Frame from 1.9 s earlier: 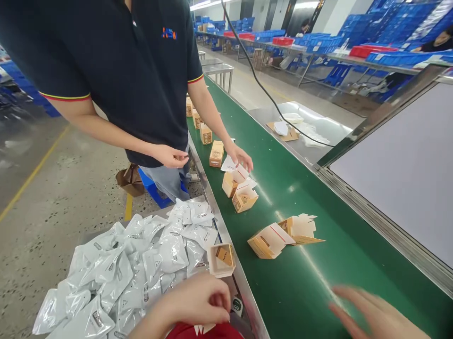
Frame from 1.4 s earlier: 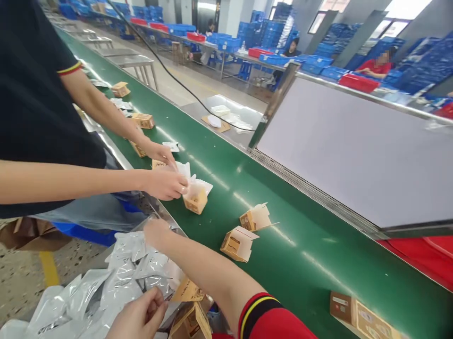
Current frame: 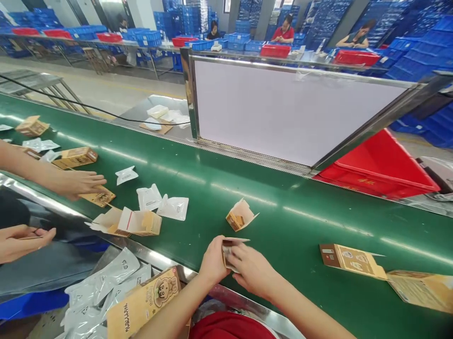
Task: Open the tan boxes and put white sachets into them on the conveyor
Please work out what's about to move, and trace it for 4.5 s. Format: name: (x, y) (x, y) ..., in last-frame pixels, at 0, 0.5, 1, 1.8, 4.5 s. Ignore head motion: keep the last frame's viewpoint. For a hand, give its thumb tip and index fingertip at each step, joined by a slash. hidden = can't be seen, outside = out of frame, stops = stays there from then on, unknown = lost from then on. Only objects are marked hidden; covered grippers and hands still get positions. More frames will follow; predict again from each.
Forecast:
tan box: (232, 252) (297, 264) (331, 250) (331, 250) hidden
tan box: (241, 215) (241, 215) (232, 205) (221, 228) (406, 279)
white sachet: (173, 207) (173, 207) (173, 207) (233, 230) hidden
white sachet: (126, 175) (126, 175) (126, 175) (126, 175) (281, 213)
left hand: (231, 265)/(231, 243) (248, 251)/(230, 216) (239, 233)/(228, 216) (230, 247)/(226, 228) (251, 261)/(237, 245)
right hand: (236, 276)/(227, 258) (309, 275)/(293, 274) (261, 202)/(259, 202) (257, 240)/(241, 244) (276, 212)/(272, 208)

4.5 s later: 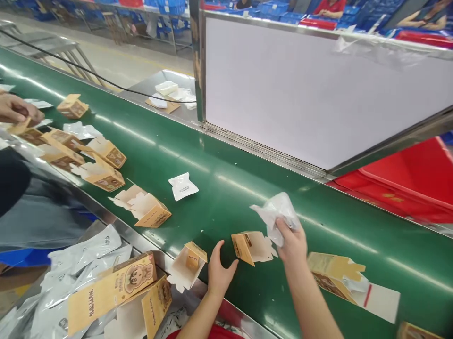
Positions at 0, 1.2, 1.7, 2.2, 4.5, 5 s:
tan box: (251, 247) (289, 271) (311, 275) (344, 280) hidden hidden
tan box: (188, 265) (188, 265) (188, 265) (241, 293) (254, 254) hidden
white sachet: (183, 186) (183, 186) (183, 186) (215, 204) hidden hidden
left hand: (233, 261)/(221, 241) (287, 291)/(270, 255) unknown
right hand: (270, 215)/(267, 210) (283, 298)/(270, 274) unknown

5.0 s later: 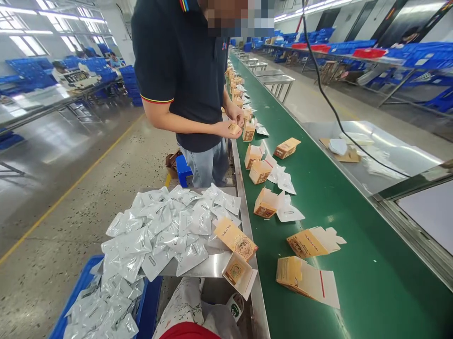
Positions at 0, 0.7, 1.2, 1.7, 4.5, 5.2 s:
tan box: (314, 242) (314, 242) (314, 242) (314, 242) outside hidden
tan box: hidden (226, 197) (240, 196) stops
tan box: hidden (240, 210) (252, 213) stops
white sachet: (288, 210) (288, 210) (288, 210) (300, 232) hidden hidden

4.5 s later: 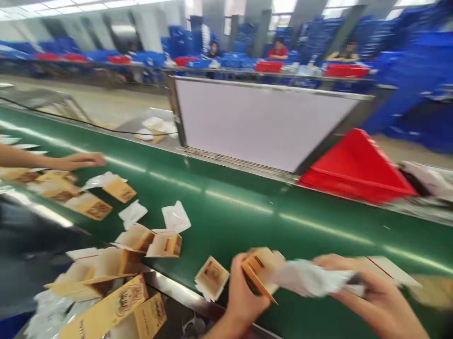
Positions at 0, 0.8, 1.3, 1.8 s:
tan box: (263, 271) (323, 299) (314, 250) (314, 250)
tan box: (212, 278) (212, 278) (234, 270) (242, 263)
white sachet: hidden (347, 290) (320, 245) (320, 245)
white sachet: (176, 217) (176, 217) (176, 217) (208, 199)
left hand: (272, 292)/(253, 260) outside/(296, 337) (247, 311)/(235, 261) (257, 306)/(244, 277)

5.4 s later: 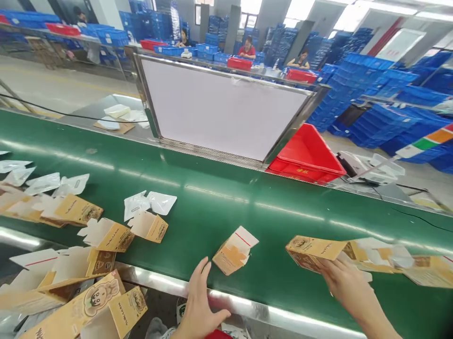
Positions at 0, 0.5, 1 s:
tan box: (319, 252) (310, 235) (299, 212)
tan box: (235, 250) (255, 250) (232, 233)
white sachet: (162, 202) (162, 202) (221, 179)
left hand: (218, 301)/(208, 264) (259, 268)/(253, 249) (241, 251)/(226, 231)
right hand: (322, 271)/(309, 261) (197, 199)/(191, 195) (226, 186)/(222, 182)

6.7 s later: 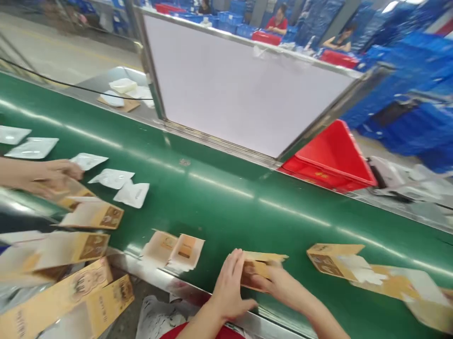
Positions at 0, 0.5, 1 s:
tan box: (186, 251) (212, 259) (224, 260)
white sachet: (132, 194) (132, 194) (172, 190)
left hand: (247, 296)/(242, 260) (208, 282)/(183, 263) (215, 269)/(201, 247)
right hand: (251, 278)/(244, 275) (193, 203)/(183, 196) (178, 189)/(176, 190)

